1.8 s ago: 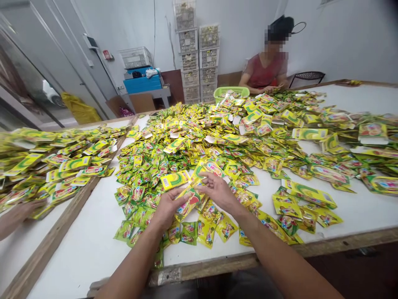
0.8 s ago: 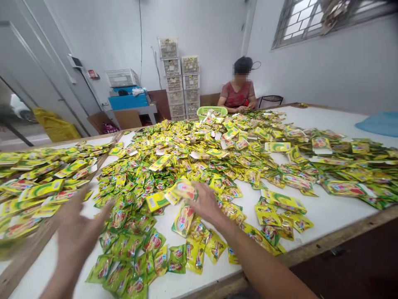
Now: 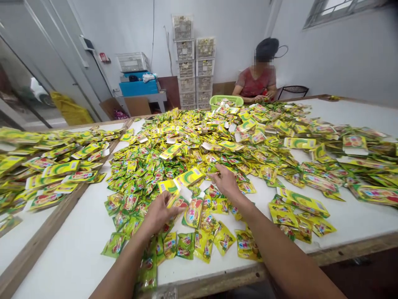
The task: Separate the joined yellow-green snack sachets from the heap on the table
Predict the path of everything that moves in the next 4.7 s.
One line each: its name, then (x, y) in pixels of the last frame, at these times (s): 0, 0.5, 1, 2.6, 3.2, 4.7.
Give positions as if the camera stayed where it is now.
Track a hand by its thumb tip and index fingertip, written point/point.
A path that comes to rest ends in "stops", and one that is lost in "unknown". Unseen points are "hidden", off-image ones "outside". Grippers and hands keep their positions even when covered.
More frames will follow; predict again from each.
yellow-green snack carton: (178, 202) (184, 209) (184, 210) (177, 208) (174, 210) (64, 189)
yellow-green snack sachets: (211, 170) (193, 193) hidden hidden hidden hidden
yellow snack sachet: hidden hidden (218, 173) (189, 190) hidden hidden
left hand: (186, 209)/(176, 204) (188, 207)/(188, 197) (188, 201)/(185, 195) (183, 199)/(184, 192) (181, 199)/(182, 193) (136, 172)/(126, 171)
right hand: (208, 175)/(209, 171) (193, 195)/(192, 195) (217, 181)/(222, 176) (188, 188)/(191, 195) (185, 192)/(188, 196) (224, 176)/(228, 172)

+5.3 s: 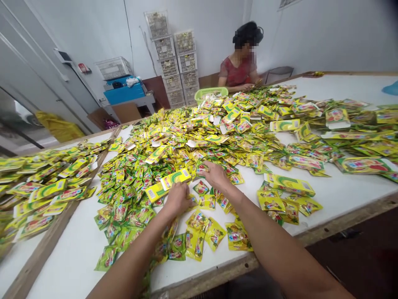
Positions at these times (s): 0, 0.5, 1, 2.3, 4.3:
yellow-green snack carton: (176, 179) (176, 179) (178, 177) (179, 197) (164, 201)
green snack sachet: (202, 169) (187, 182) (197, 172) hidden hidden
yellow snack sachet: (191, 200) (174, 195) hidden hidden hidden
left hand: (193, 201)/(188, 196) (175, 190)/(170, 191) (181, 187)/(176, 173) (182, 196)/(178, 193) (170, 191)/(172, 188)
right hand: (199, 171)/(200, 167) (180, 189)/(180, 184) (192, 173)/(198, 176) unknown

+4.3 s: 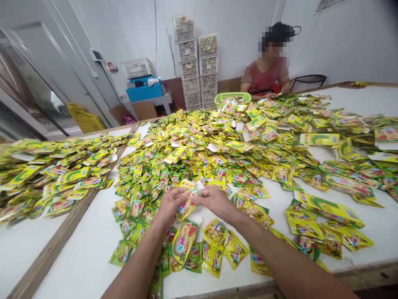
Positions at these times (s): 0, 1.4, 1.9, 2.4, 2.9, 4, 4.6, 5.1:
yellow-green snack carton: (186, 205) (72, 192) stops
yellow-green snack carton: hidden hidden hidden hidden hidden (186, 183) (198, 197) (199, 199)
yellow-green snack sachets: hidden (203, 186) (207, 192) (194, 191) (201, 187) (213, 175) (212, 180) (206, 180)
left hand: (192, 195)/(192, 192) (200, 194)/(197, 187) (208, 194)/(200, 187) (196, 189)/(193, 191) (199, 187)/(195, 189) (192, 192)/(188, 190) (201, 196)/(203, 193) (201, 195)/(203, 187)

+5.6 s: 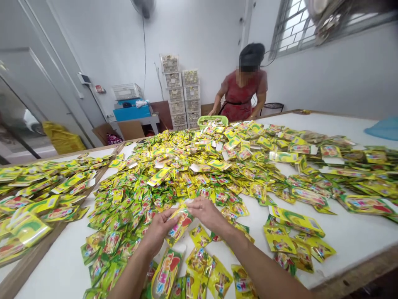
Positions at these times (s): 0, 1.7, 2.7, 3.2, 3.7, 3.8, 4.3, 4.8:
yellow-green snack carton: (160, 176) (160, 176) (160, 176) (160, 176) (160, 176) (160, 176) (162, 174) (165, 190)
yellow snack sachet: hidden (187, 209) (181, 215) hidden hidden hidden hidden hidden
green snack sachet: hidden hidden (195, 201) (180, 212) (179, 214) (183, 213) (202, 198) (189, 207)
right hand: (188, 210)/(185, 211) (215, 188)/(209, 187) (196, 204)/(197, 196) (175, 217)/(183, 212) (174, 220)/(183, 223) (178, 217)/(186, 221) (198, 195)/(209, 201) (188, 208)/(187, 198)

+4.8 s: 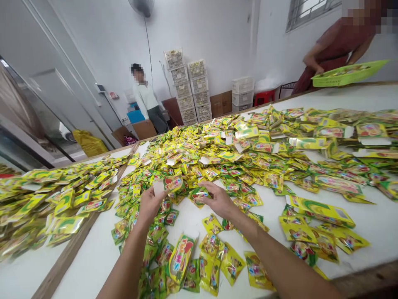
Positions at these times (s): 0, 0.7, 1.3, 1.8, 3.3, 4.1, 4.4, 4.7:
yellow-green snack carton: (174, 182) (179, 212) (178, 216) (184, 217) (179, 221) (84, 193) hidden hidden
green snack sachet: (199, 197) (200, 188) (198, 200) (195, 199) hidden hidden hidden hidden
yellow snack sachet: hidden hidden hidden hidden hidden (209, 225) (206, 224) (199, 213)
right hand: (197, 198)/(196, 189) (197, 190)/(200, 193) (197, 201)/(202, 205) (194, 200)/(193, 201) (194, 209)/(189, 196) (201, 210)/(200, 206) (213, 230)/(205, 216) (199, 217)/(199, 209)

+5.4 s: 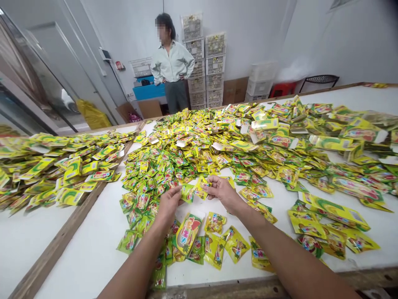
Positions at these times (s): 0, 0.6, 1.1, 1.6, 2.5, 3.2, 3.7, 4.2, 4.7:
yellow-green snack carton: (188, 233) (188, 233) (188, 233) (192, 232) (189, 206) (185, 208) hidden hidden hidden
yellow snack sachet: (201, 188) (194, 188) (192, 190) (207, 180) (202, 184) hidden hidden hidden hidden
left hand: (186, 193)/(186, 188) (190, 197)/(184, 191) (191, 192)/(180, 195) (201, 227)/(188, 213) (194, 199)/(192, 196) (190, 196)/(192, 195) unknown
right hand: (201, 186)/(206, 184) (196, 185)/(205, 189) (194, 189)/(206, 193) (208, 179)/(219, 182) (200, 186)/(209, 187) (187, 200)/(188, 206) (246, 163)/(247, 159) (203, 192)/(201, 175) (216, 179)/(215, 177)

